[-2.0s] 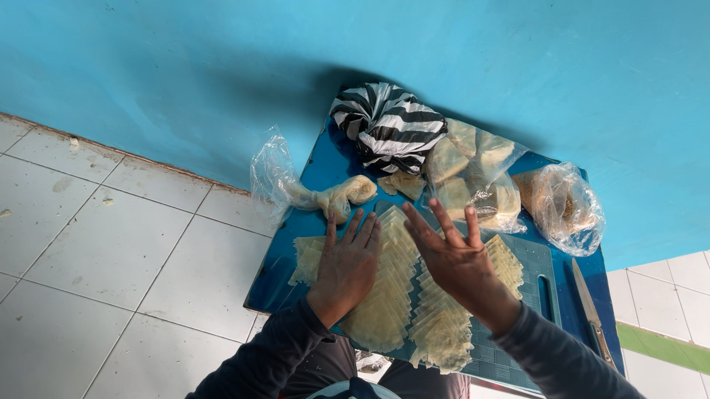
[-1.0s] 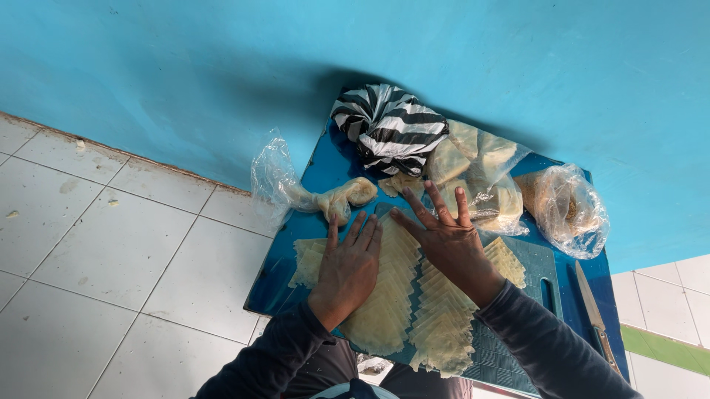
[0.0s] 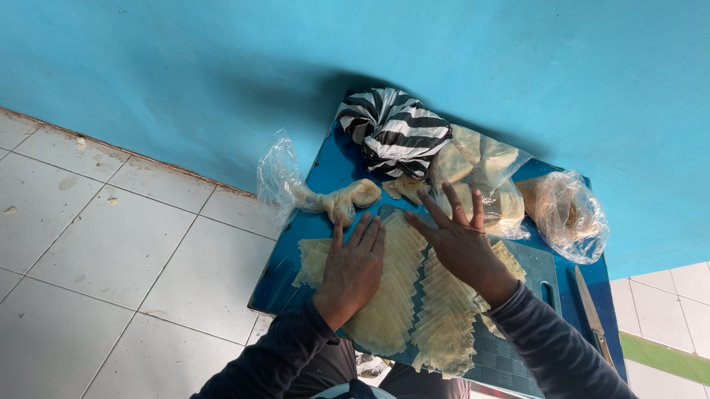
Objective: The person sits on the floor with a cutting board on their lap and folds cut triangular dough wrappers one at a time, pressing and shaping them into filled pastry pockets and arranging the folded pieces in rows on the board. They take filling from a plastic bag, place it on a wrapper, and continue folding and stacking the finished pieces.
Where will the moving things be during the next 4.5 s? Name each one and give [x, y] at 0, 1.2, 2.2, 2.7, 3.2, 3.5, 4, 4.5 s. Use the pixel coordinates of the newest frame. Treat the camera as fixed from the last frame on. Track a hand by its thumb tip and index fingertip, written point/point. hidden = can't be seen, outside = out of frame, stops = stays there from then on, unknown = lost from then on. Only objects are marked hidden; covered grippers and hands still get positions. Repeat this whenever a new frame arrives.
twisted clear plastic bag of pale paste: [333, 203] [333, 203] [349, 188] [354, 190] stops
left hand: [376, 255]/[379, 225] [369, 225]/[365, 205] [364, 204]/[347, 177] [366, 204]/[360, 172] [372, 203]/[369, 177] [370, 197]/[371, 183] [367, 193]/[368, 184] [367, 190]/[366, 181]
right hand: [442, 230]/[408, 213] [458, 240]/[424, 221] [388, 201]/[360, 182] [407, 203]/[377, 194] [408, 199]/[392, 186] [399, 199]/[384, 184] [398, 202]/[382, 184] [398, 208]/[382, 185]

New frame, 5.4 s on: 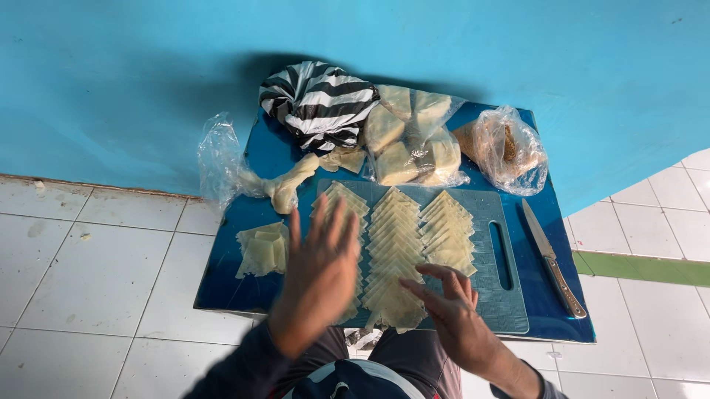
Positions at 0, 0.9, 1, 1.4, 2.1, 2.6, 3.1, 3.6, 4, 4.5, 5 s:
left hand: [354, 250]/[351, 217] [383, 298]/[378, 259] [385, 297]/[379, 259] [383, 298]/[378, 262] [386, 297]/[378, 262] [395, 293]/[380, 260] [380, 260]/[379, 229] [384, 258]/[381, 232] [388, 265]/[383, 236] [388, 265]/[382, 232] [384, 260]/[380, 236]
right hand: [430, 306]/[402, 283] [440, 296]/[406, 271] [436, 304]/[401, 283] [415, 314]/[391, 285] [428, 276]/[392, 251] [425, 269]/[392, 242] [428, 262]/[393, 237] [413, 248]/[393, 223] [405, 260]/[399, 222] [406, 275]/[392, 244] [410, 236]/[392, 213]

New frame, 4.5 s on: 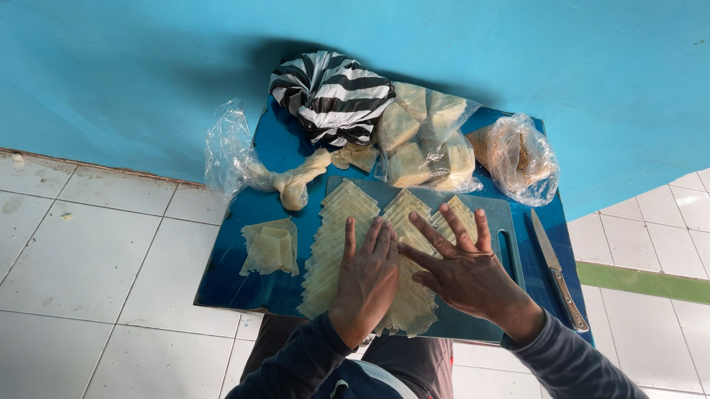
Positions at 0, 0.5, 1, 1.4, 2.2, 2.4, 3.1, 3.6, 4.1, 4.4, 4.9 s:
twisted clear plastic bag of pale paste: [283, 182] [283, 182] [283, 182] [283, 182] [283, 182] [283, 182] [259, 174] [315, 172] [325, 175] [327, 174] [329, 165]
left hand: [394, 266]/[390, 231] [391, 261]/[388, 236] [392, 255]/[388, 238] [392, 255]/[388, 236] [397, 237]/[392, 221] [402, 237]/[398, 217] [315, 169]/[299, 157] [323, 179]/[321, 162] [327, 181]/[328, 168] [328, 181]/[328, 168] [325, 176]/[328, 156]
right hand: [413, 277]/[400, 245] [418, 238]/[401, 213] [422, 230]/[410, 202] [424, 225]/[410, 201] [463, 214]/[434, 203] [463, 228]/[437, 215] [453, 285]/[434, 264] [370, 195]/[357, 167] [363, 190]/[348, 171] [365, 190]/[348, 172] [441, 199]/[421, 189]

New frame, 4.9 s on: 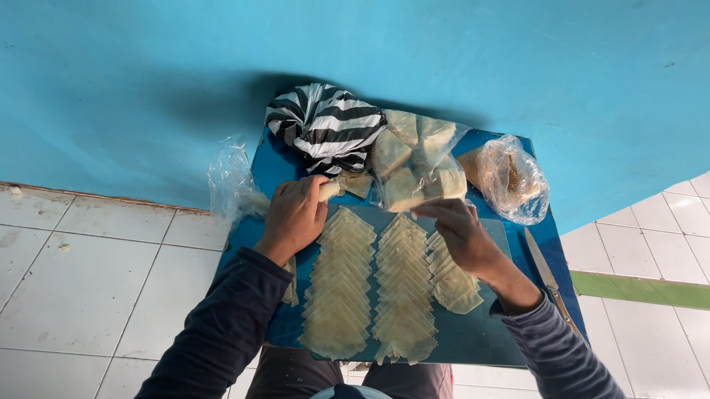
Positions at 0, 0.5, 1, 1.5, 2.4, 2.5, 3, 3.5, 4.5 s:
twisted clear plastic bag of pale paste: [325, 192] [282, 212] [282, 212] [282, 212] [282, 212] [282, 212] [282, 212] [282, 212] [308, 188]
left hand: [322, 202]/[324, 182] [380, 276]/[383, 249] [382, 282]/[381, 249] [382, 286]/[378, 255] [384, 286]/[379, 256] [384, 285]/[379, 255] [383, 283]/[378, 255] [382, 262]/[383, 235] [325, 194]/[316, 184]
right hand: [436, 221]/[416, 212] [441, 267]/[401, 235] [439, 242]/[404, 228] [431, 240]/[398, 221] [438, 240]/[398, 228] [435, 238]/[398, 221] [445, 242]/[404, 218] [452, 244]/[422, 232] [351, 208]/[335, 182]

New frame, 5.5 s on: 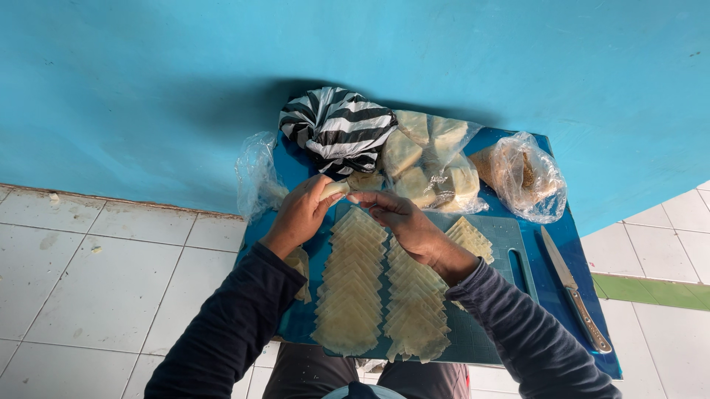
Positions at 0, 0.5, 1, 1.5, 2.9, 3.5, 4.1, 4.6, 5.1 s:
twisted clear plastic bag of pale paste: [327, 192] [328, 189] [334, 194] [294, 206] stops
left hand: [336, 196]/[332, 186] [338, 192]/[332, 183] [340, 203]/[338, 179] [440, 324]/[443, 279] [445, 324]/[430, 281] [450, 318]/[430, 284] [454, 315]/[431, 282] [454, 302]/[440, 275] [432, 233]/[428, 227]
right hand: [374, 217]/[353, 199] [373, 212]/[352, 199] [502, 283]/[478, 260] [477, 295]/[454, 264] [482, 250]/[447, 238] [482, 237]/[454, 214] [487, 238]/[452, 216] [497, 238]/[468, 216] [501, 237]/[469, 218]

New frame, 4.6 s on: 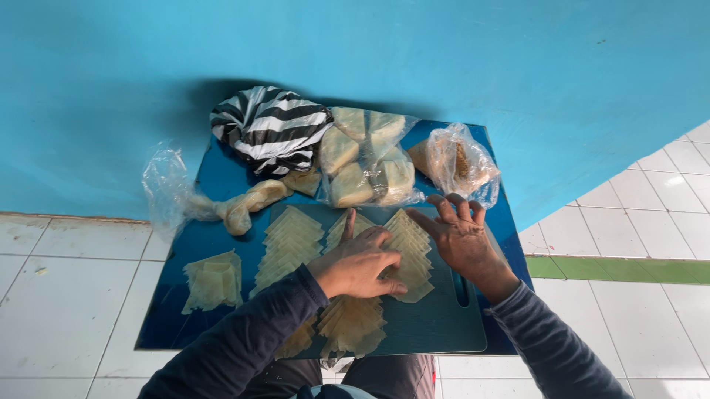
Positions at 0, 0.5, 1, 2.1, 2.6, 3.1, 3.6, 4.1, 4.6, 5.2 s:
twisted clear plastic bag of pale paste: [227, 208] [227, 208] [269, 189] [267, 188] [265, 184] [273, 192] [272, 192] [271, 193] [261, 195] [261, 195]
left hand: [403, 294]/[391, 268] [378, 227]/[375, 222] [284, 190]/[272, 181] [289, 190]/[281, 180] [283, 184]/[275, 173] [279, 194]/[279, 179] [280, 194]/[279, 179] [285, 192]/[281, 189] [267, 169]/[288, 176] [276, 372]/[270, 343]
right hand: [441, 227]/[413, 208] [444, 227]/[412, 210] [396, 228]/[364, 216] [324, 204]/[301, 185] [390, 212]/[365, 206] [432, 227]/[410, 209] [446, 221]/[418, 206] [453, 233]/[414, 217] [462, 237]/[429, 221] [413, 351]/[411, 328]

